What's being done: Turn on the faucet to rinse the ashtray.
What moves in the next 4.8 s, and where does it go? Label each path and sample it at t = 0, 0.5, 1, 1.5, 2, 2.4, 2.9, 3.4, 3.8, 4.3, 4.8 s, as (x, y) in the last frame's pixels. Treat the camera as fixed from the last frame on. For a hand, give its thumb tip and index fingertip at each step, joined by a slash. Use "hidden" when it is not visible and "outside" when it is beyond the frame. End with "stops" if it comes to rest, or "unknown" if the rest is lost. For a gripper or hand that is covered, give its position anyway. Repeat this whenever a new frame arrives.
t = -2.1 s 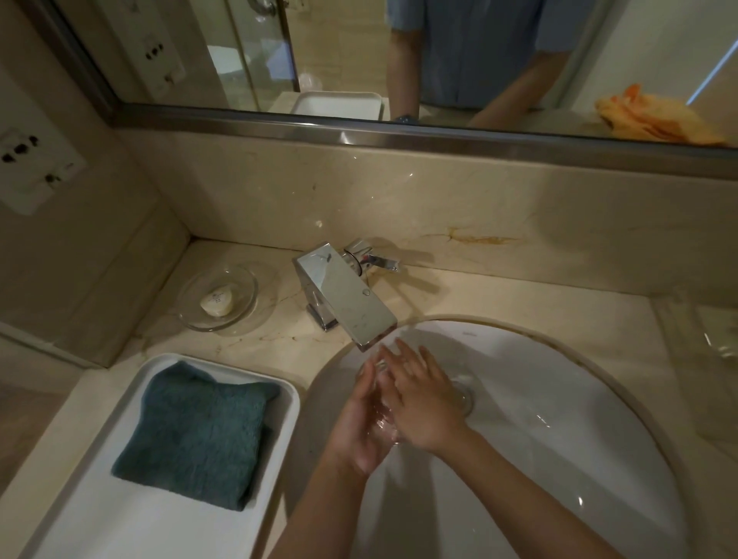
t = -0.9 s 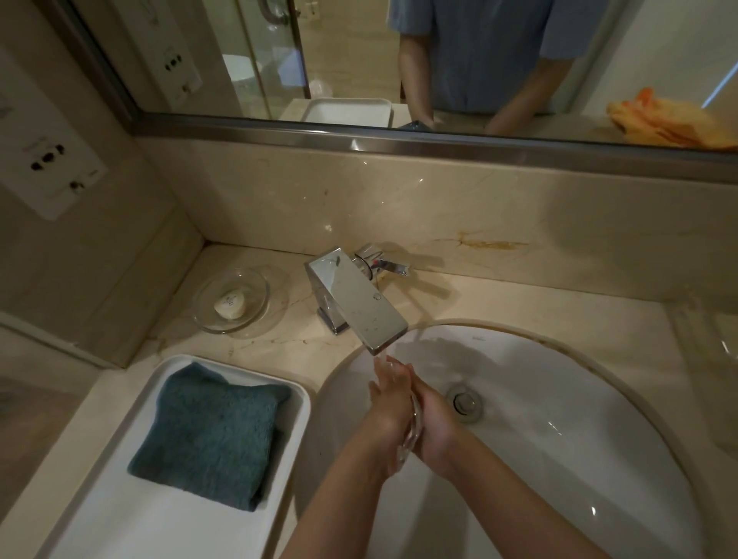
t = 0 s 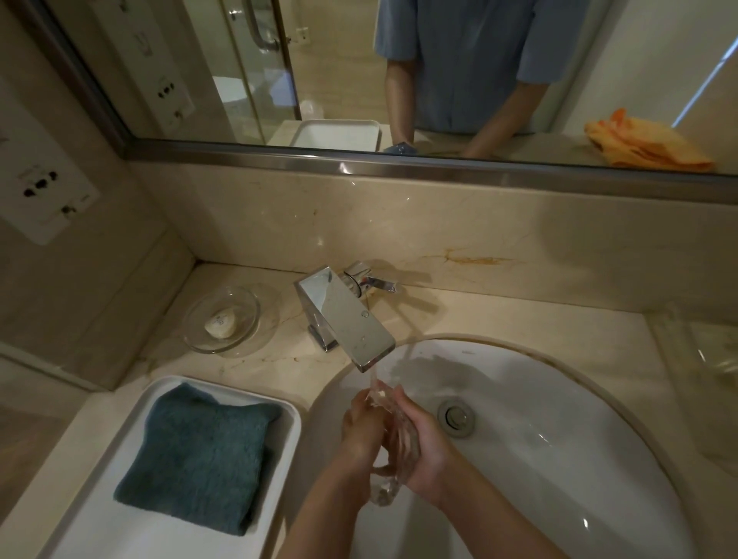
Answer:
clear glass ashtray: (394, 444) (407, 429) (405, 429) (394, 424) (382, 416) (385, 416) (387, 416) (396, 410) stops
left hand: (380, 388)/(386, 382) (383, 394)/(402, 395) (386, 386)/(396, 383) (383, 392)/(384, 381) (368, 384)/(369, 384) (366, 381)/(363, 387) (369, 368)/(368, 369) (384, 385)/(368, 359) (383, 397)/(397, 396) (374, 402)/(392, 393) (366, 380)/(410, 380)
right hand: (392, 386)/(361, 394) (428, 372)/(385, 360) (417, 386)/(397, 378) (396, 406)/(391, 390) (381, 395)/(374, 386) (379, 393)/(368, 385) (383, 382)/(380, 383) (396, 377)/(393, 378) (412, 372)/(407, 375) (386, 401)/(414, 333) (384, 420)/(403, 380)

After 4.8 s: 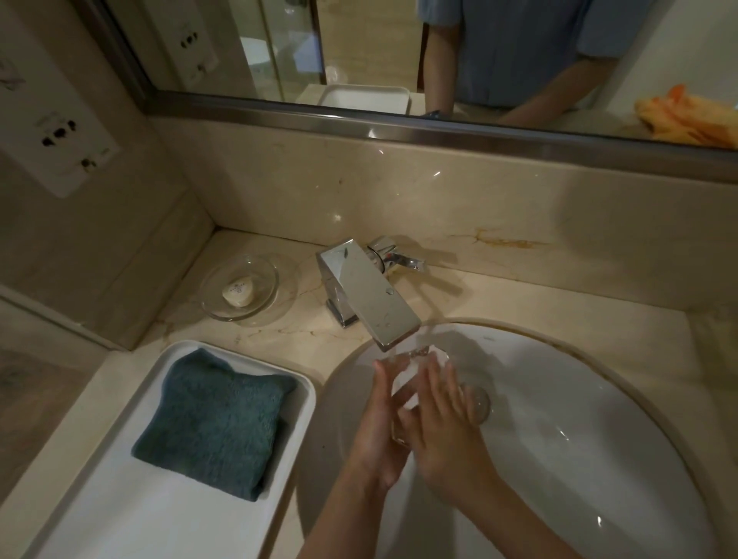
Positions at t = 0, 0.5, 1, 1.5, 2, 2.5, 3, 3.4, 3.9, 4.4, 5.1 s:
clear glass ashtray: (417, 390) (408, 393) (412, 396) (400, 394) (406, 383) (393, 381) (399, 386) (422, 378) (413, 378) (416, 370) (411, 376)
left hand: (384, 359)/(429, 362) (366, 367)/(411, 365) (392, 367)/(416, 357) (390, 352)/(409, 348) (374, 373)/(389, 358) (391, 350)/(400, 350) (379, 348)/(404, 374) (387, 338)/(424, 344) (371, 336)/(407, 340) (362, 331)/(407, 338) (359, 338)/(404, 345)
right hand: (402, 401)/(422, 362) (370, 432)/(382, 387) (418, 374)/(432, 350) (415, 346)/(389, 393) (382, 385)/(391, 411) (421, 345)/(389, 375) (420, 332)/(412, 360) (448, 329)/(444, 361) (449, 341)/(425, 361) (452, 284)/(447, 272) (420, 269)/(405, 252)

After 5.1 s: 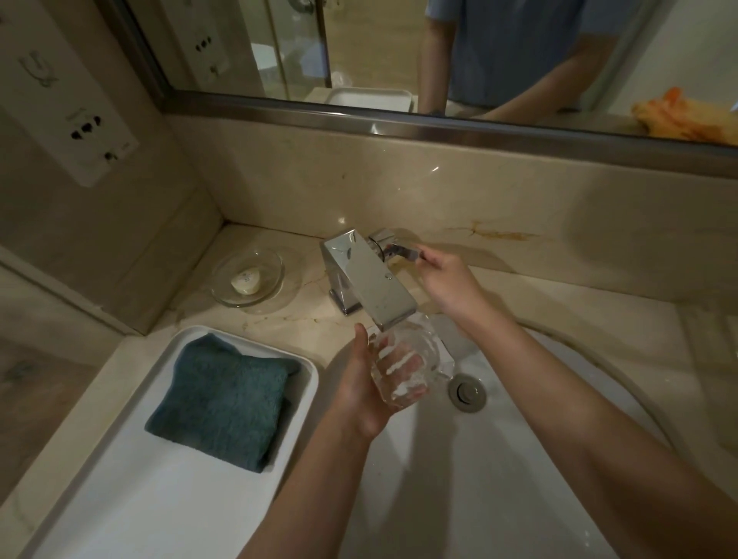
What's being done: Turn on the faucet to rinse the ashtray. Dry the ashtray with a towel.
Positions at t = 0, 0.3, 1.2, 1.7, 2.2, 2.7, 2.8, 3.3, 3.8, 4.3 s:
clear glass ashtray: (409, 361) (409, 370) (458, 391) (492, 391) (452, 498) (396, 511) (384, 499) (343, 488) (294, 498) hidden
teal towel: (224, 400) (224, 400) (224, 400) (224, 400) (224, 400) (224, 400) (224, 400) (206, 395) (60, 491) (242, 544)
left hand: (360, 323)/(403, 332) (360, 332)/(402, 341) (447, 397)/(449, 367) (441, 400)/(475, 355) (439, 504)/(441, 487) (297, 471)/(304, 455) (260, 432)/(257, 414) (237, 389)/(238, 361) outside (247, 527)/(244, 542)
right hand: (418, 258)/(404, 243) (403, 270)/(402, 249) (490, 378)/(481, 362) (550, 382)/(522, 353) (484, 460)/(483, 429) (434, 527)/(388, 427) (416, 510)/(378, 421) (386, 470)/(363, 411) (341, 439)/(304, 408) (271, 462)/(249, 469)

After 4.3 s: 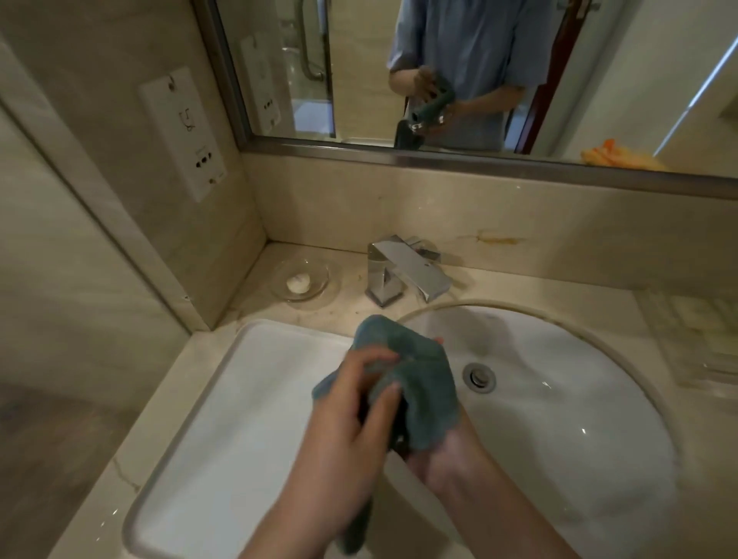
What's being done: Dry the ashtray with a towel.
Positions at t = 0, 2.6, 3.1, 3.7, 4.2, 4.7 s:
clear glass ashtray: hidden hidden hidden (405, 340) (405, 403) (367, 363)
teal towel: (398, 380) hidden hidden (317, 355) (404, 277) (325, 333)

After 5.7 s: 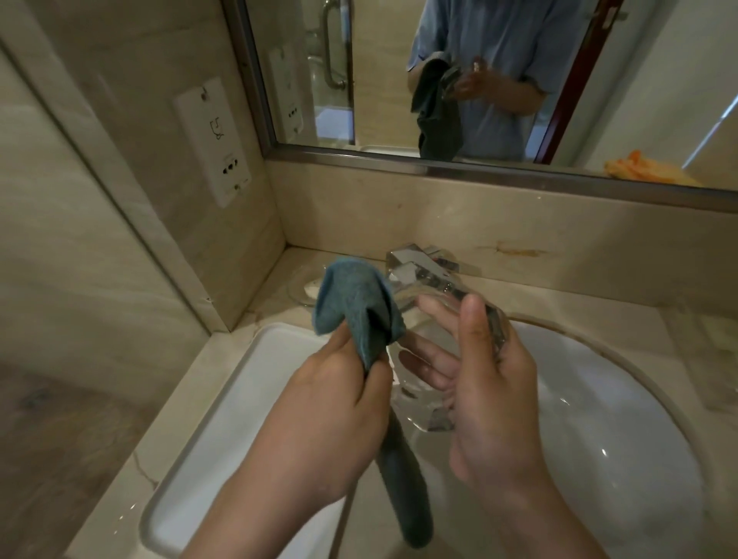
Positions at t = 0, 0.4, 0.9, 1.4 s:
clear glass ashtray: (432, 346) (432, 352) (448, 300) (428, 327)
teal towel: (369, 346) (342, 403) (400, 427) (374, 379)
left hand: (383, 325)/(393, 361) (362, 321)/(379, 353) (356, 338)/(385, 323) (428, 411)/(427, 384)
right hand: (473, 305)/(433, 288) (490, 305)/(432, 295) (517, 279)/(469, 249) (434, 324)/(449, 290)

